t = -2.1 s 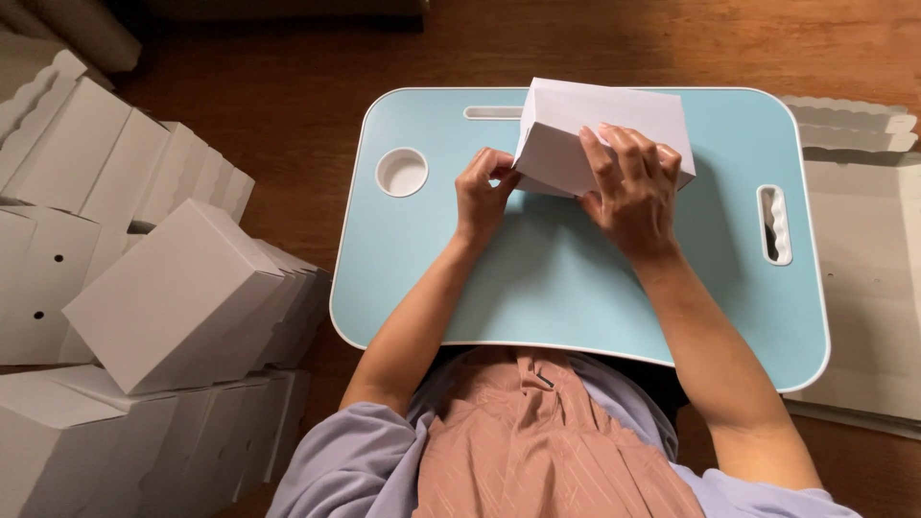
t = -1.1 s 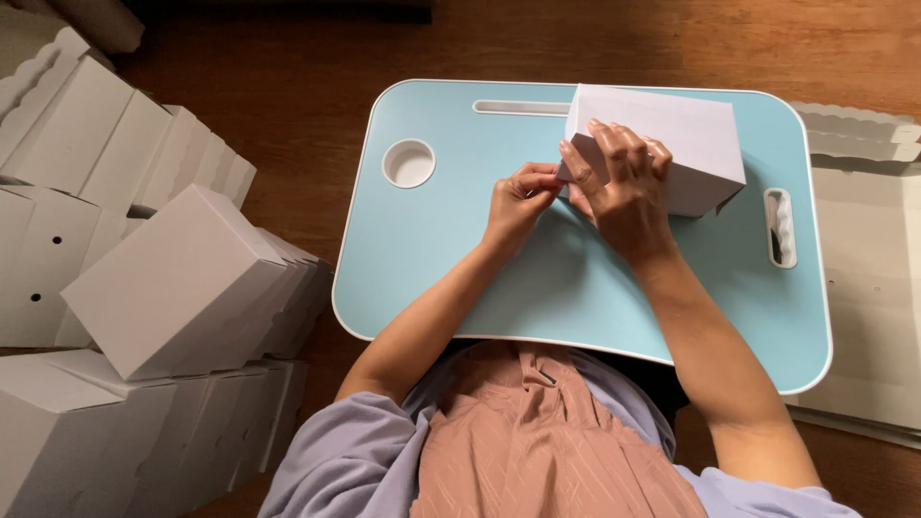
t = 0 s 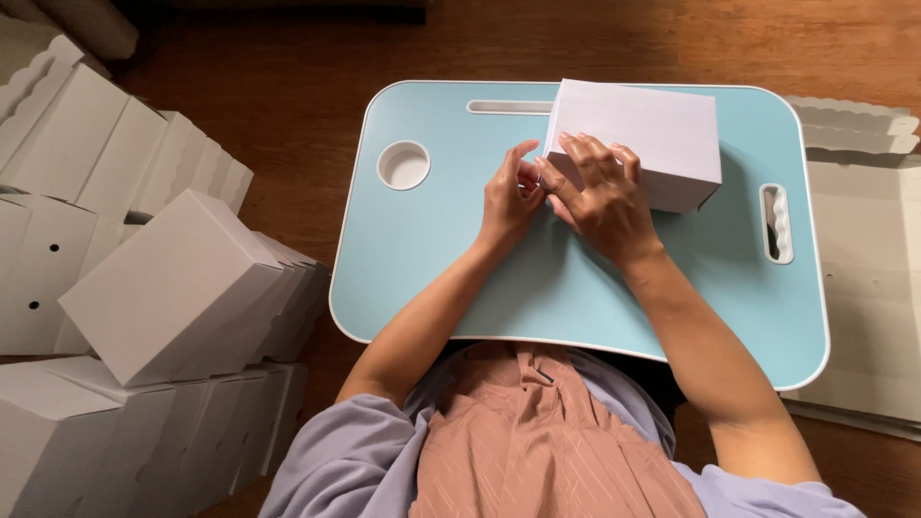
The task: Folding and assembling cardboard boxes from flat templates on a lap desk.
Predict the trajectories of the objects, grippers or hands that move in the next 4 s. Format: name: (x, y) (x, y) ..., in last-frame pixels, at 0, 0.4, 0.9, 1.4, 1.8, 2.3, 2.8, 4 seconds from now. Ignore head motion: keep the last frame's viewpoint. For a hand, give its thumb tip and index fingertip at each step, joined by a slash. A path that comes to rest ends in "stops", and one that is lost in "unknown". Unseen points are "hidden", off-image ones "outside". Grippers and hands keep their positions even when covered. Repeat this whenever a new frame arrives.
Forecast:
white assembled cardboard box: (633, 145) (616, 145) (584, 152) (582, 145) (582, 142) (496, 162) (298, 212) (210, 299)
left hand: (545, 186)/(536, 142) (514, 174)/(519, 133) (551, 173)/(553, 143) (568, 184)/(545, 129) (562, 182)/(528, 131) (472, 218)/(428, 177) (189, 364)/(68, 394) (322, 301)/(280, 274)
right hand: (552, 187)/(538, 158) (555, 189)/(536, 167) (548, 181)/(556, 148) (635, 142)/(636, 119) (651, 148)/(642, 120) (550, 172)/(542, 148) (295, 294)/(260, 261) (237, 266)/(225, 275)

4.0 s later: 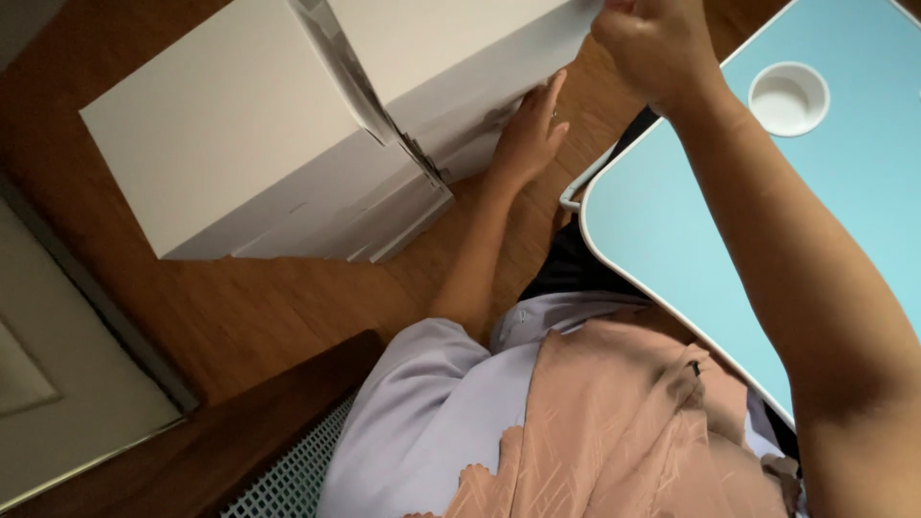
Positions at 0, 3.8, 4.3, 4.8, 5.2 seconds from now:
left hand: (563, 127)/(561, 70) (377, 146)/(366, 142) (408, 85)/(415, 71) (825, 58)/(831, 4) outside
right hand: (610, 20)/(598, 19) (640, 126)/(619, 121) (794, 95)/(860, 45) outside outside

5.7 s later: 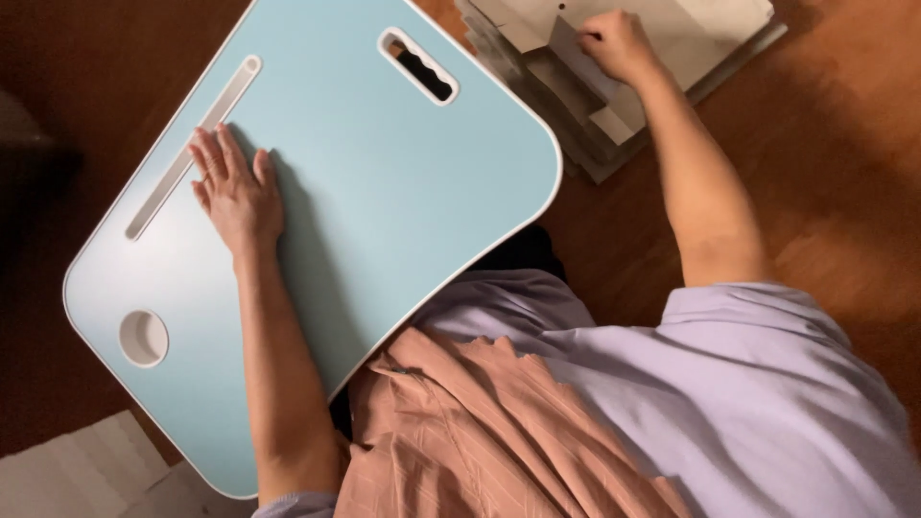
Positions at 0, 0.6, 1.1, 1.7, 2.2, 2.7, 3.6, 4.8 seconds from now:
flat cardboard box template: (626, 50) outside (89, 315) (162, 301) (169, 310) (125, 341) (67, 370) (40, 393)
left hand: (259, 151)/(219, 128) (155, 192)/(66, 173) (165, 227)/(89, 203) (211, 274)/(151, 231) (217, 270)/(184, 242) (193, 292)/(144, 249) (322, 290)/(290, 250) (315, 293)/(310, 259)
right hand: (583, 39)/(582, 38) (386, 12)/(376, 8) (191, 288)/(197, 270) (265, 296)/(244, 275) (272, 306)/(246, 286) (261, 285)/(233, 265) (372, 240)/(331, 215) (361, 237)/(331, 219)

